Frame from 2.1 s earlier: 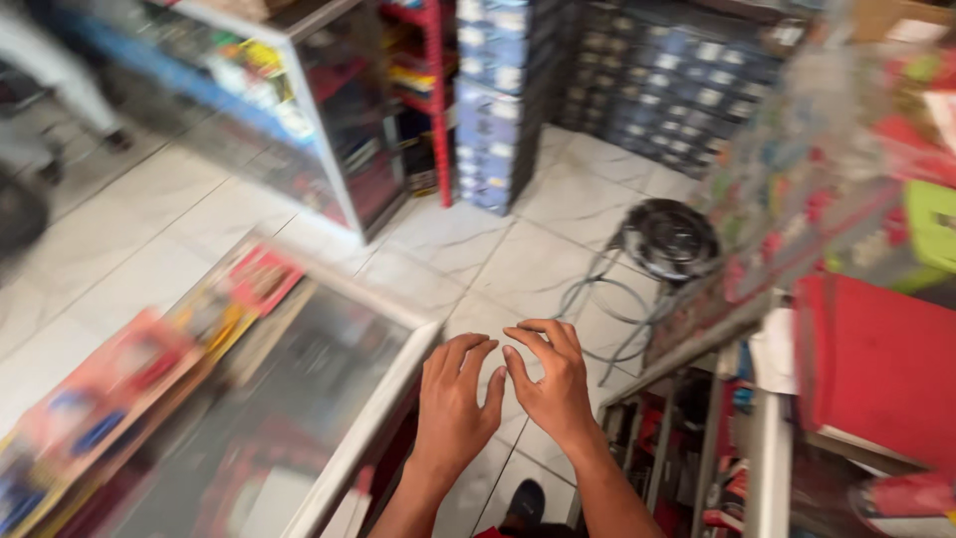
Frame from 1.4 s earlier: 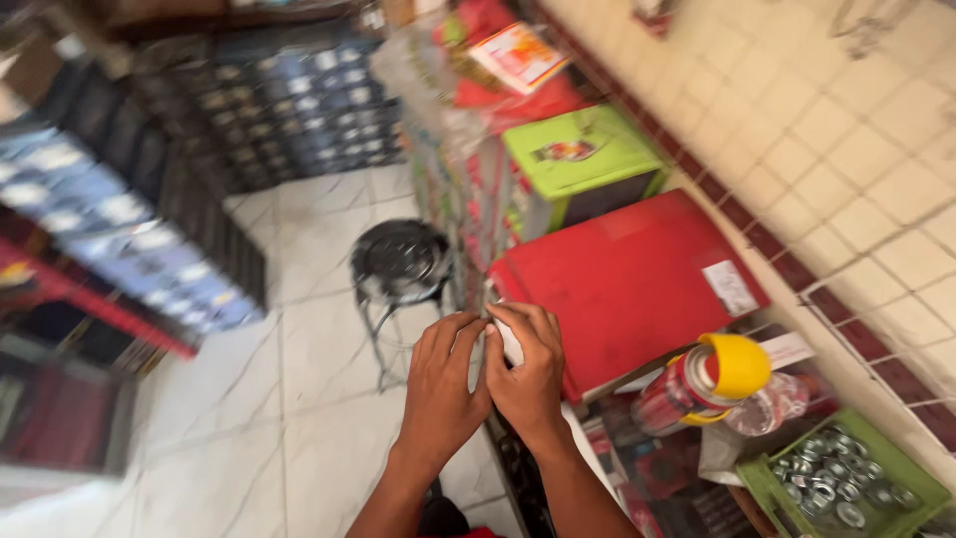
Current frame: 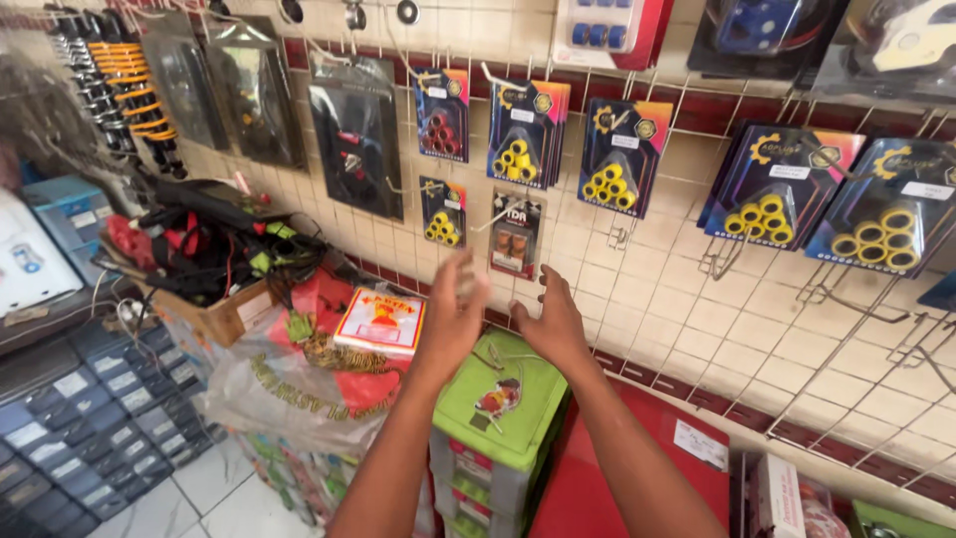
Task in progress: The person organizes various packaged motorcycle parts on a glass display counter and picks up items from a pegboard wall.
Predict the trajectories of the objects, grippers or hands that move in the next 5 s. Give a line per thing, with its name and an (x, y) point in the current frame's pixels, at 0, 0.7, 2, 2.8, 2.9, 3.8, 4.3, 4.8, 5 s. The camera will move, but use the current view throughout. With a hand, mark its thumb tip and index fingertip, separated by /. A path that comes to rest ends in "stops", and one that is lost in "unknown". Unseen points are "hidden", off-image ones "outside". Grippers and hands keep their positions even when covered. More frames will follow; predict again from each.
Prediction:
TDR blister pack of copper-colored rollers: (515, 236) (505, 235) (414, 477) outside outside hidden hidden hidden hidden
left hand: (484, 276)/(472, 248) (480, 233)/(471, 217) (413, 513)/(406, 481) outside outside unknown
right hand: (512, 303)/(545, 262) (506, 260)/(507, 255) (431, 509)/(430, 470) outside outside unknown

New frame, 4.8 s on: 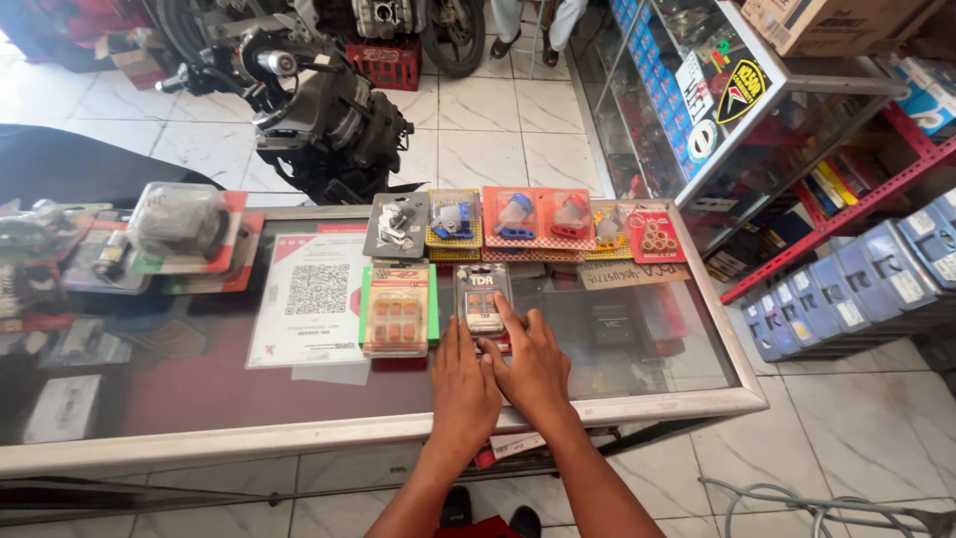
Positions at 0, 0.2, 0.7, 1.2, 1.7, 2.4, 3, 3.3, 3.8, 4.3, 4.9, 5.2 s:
TDR blister pack of copper-colored rollers: (482, 303) (478, 301) (469, 304) (466, 337) (466, 337) hidden hidden hidden hidden hidden hidden hidden
left hand: (485, 357)/(460, 320) (480, 361)/(461, 324) (479, 370)/(467, 332) (521, 403)/(514, 363) (720, 474)/(746, 441) outside outside outside outside outside unknown
right hand: (481, 346)/(497, 292) (476, 339)/(487, 292) (472, 349)/(476, 298) (515, 383)/(525, 339) (725, 475)/(752, 439) outside outside outside outside outside outside outside

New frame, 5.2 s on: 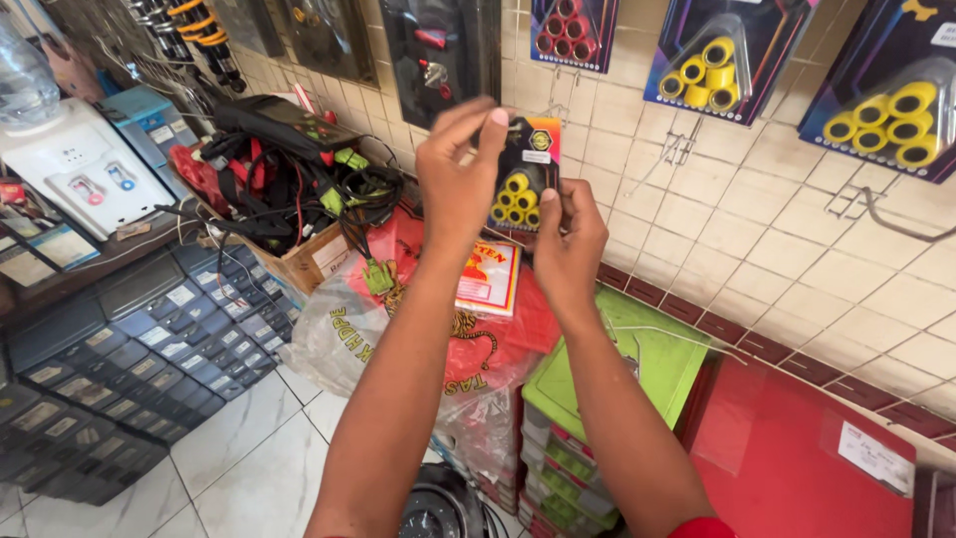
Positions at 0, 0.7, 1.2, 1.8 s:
small blister pack of yellow rollers: (523, 175) (490, 209) (406, 394) outside
left hand: (500, 113)/(501, 102) (488, 237)/(482, 210) (386, 473)/(386, 449) outside
right hand: (548, 190)/(543, 192) (520, 236)/(513, 235) (406, 458)/(408, 428) outside

